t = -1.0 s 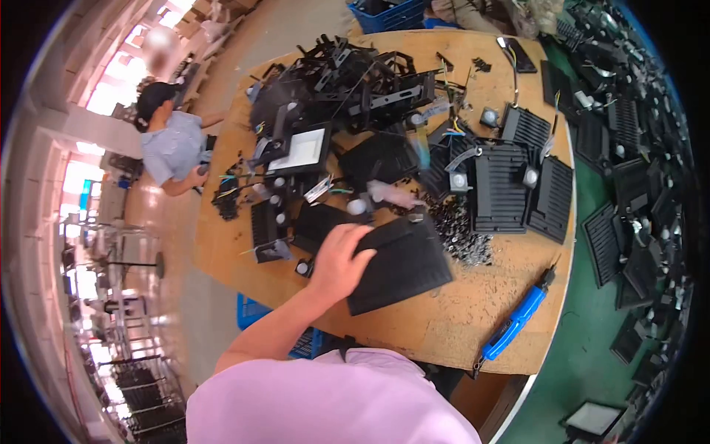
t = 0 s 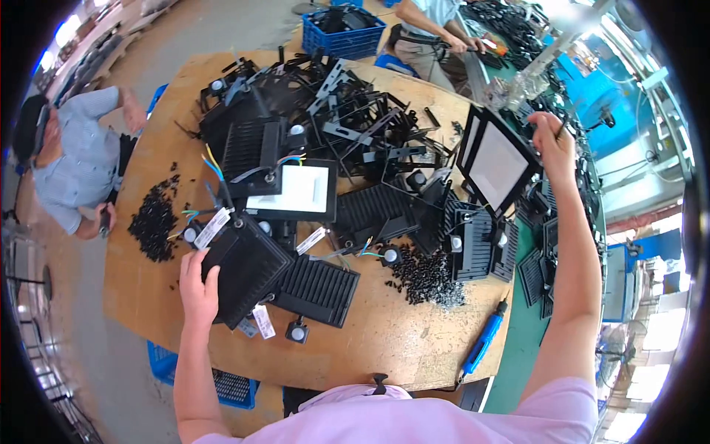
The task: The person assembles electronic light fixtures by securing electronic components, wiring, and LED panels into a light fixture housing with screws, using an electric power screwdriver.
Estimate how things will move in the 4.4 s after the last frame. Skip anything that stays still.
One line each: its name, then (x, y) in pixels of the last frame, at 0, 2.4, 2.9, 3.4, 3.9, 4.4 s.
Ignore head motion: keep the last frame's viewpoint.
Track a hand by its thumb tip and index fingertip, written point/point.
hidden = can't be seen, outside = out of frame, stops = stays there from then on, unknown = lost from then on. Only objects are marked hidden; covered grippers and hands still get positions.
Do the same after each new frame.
black ribbed floodlight with sensor and cable: hidden outside outside outside (485, 429) (513, 424)

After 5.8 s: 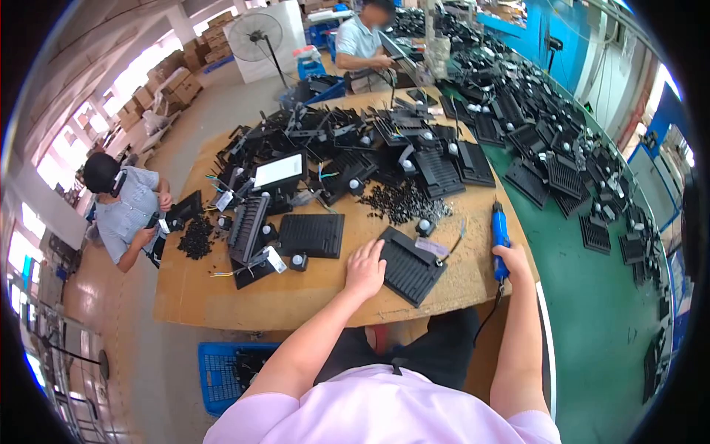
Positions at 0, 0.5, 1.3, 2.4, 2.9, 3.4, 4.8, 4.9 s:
black ribbed floodlight with sensor and cable: (408, 266) (404, 264) (404, 264) (403, 261) (389, 261) stops
blue electric screwdriver: (500, 240) (500, 248) (502, 248) (505, 249) (507, 272) (493, 278) (437, 356) (437, 358)
black U-shaped mounting bracket: hidden hidden (355, 226) (370, 250) (360, 250) (365, 256) stops
left hand: (383, 262)/(380, 241) (358, 150)/(359, 149) (345, 221)/(348, 220) (436, 296)/(438, 264) (406, 312)/(414, 284) (369, 217)/(366, 212) (403, 283)/(411, 279) (406, 285)/(413, 277)
right hand: (497, 251)/(500, 247) (500, 259)/(499, 251) (503, 254)/(498, 250) (509, 253)/(502, 249) (513, 273)/(501, 264) (496, 279)/(491, 273) (434, 381)/(428, 355) (433, 382)/(430, 355)

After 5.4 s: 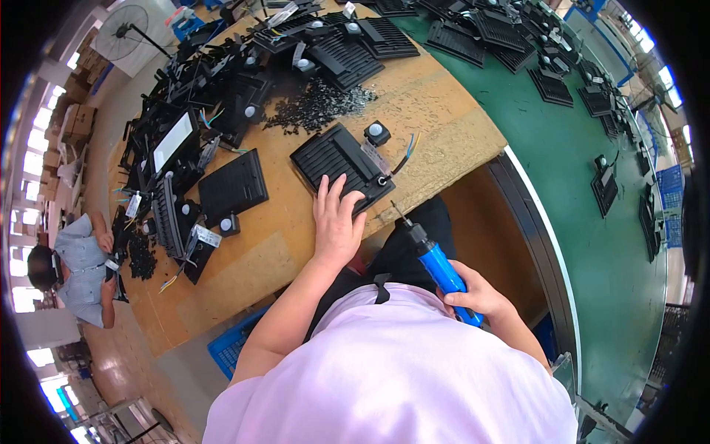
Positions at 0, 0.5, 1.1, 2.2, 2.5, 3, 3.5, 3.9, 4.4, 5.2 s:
blue electric screwdriver: (442, 272) (430, 269) (425, 268) (422, 262) stops
black U-shaped mounting bracket: (304, 183) (314, 178) stops
small black screw: (393, 204) (378, 204) stops
left hand: (362, 216)/(360, 198) (370, 209)/(368, 205) (367, 211)/(367, 205) (335, 110)/(334, 106) (335, 108)/(334, 108) (351, 156)/(349, 152) (363, 197)/(365, 192) (363, 201)/(365, 197) (370, 210)/(372, 203) (364, 211)/(367, 203)
right hand: (444, 301)/(435, 269) (429, 294)/(422, 264) (424, 294)/(418, 263) (423, 290)/(417, 260) (422, 290)/(417, 259) (424, 290)/(417, 259) (421, 293)/(416, 261) (420, 295)/(415, 260) (423, 295)/(415, 264) (426, 288)/(416, 260)

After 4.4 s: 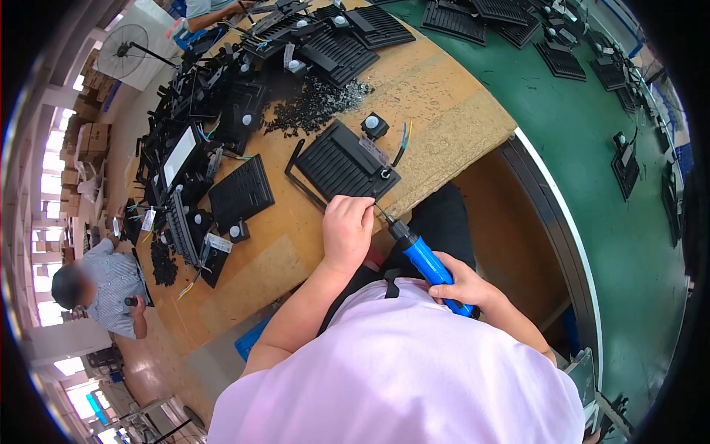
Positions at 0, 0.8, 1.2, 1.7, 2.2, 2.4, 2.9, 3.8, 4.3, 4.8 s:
black ribbed floodlight with sensor and cable: (347, 166) (347, 166) (347, 166) (344, 168) (343, 167) (341, 166) (343, 168) (344, 191) (342, 177) (344, 175)
blue electric screwdriver: (428, 264) (430, 260) (430, 260) (430, 256) (429, 254) (428, 252) (428, 252) (489, 246) (464, 227) (469, 231)
black U-shaped mounting bracket: (307, 192) (313, 184) (310, 183) (303, 179) (303, 179) (303, 179) (303, 179) (310, 175) (346, 140) (353, 138)
left hand: (370, 209)/(371, 202) (365, 210)/(366, 202) (365, 210)/(365, 203) (359, 151)/(352, 133) (361, 151)/(354, 133) (361, 150)/(354, 133) (361, 150)/(353, 133) (349, 237)/(333, 215) (292, 188)/(296, 169) (288, 134)/(285, 133)
right hand: (428, 294)/(423, 260) (431, 287)/(424, 256) (433, 285)/(423, 258) (433, 281)/(423, 257) (429, 279)/(423, 258) (429, 276)/(423, 259) (445, 260)/(419, 261) (477, 274)/(484, 244) (453, 250)/(461, 226) (459, 256)/(465, 230)

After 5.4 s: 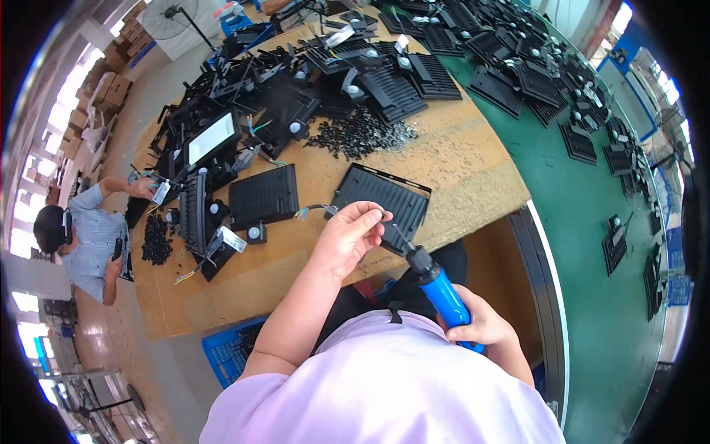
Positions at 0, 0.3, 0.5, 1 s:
blue electric screwdriver: (444, 297) (443, 302) (445, 305) (460, 301)
small black screw: (386, 218) (394, 229) (399, 233) (428, 226)
left hand: (374, 213)/(377, 209) (386, 224)/(388, 219) (392, 228)/(395, 222) (415, 229)/(409, 206)
right hand: (445, 339)/(441, 294) (440, 341)/(437, 296) (443, 342)/(438, 300) (458, 334)/(450, 298)

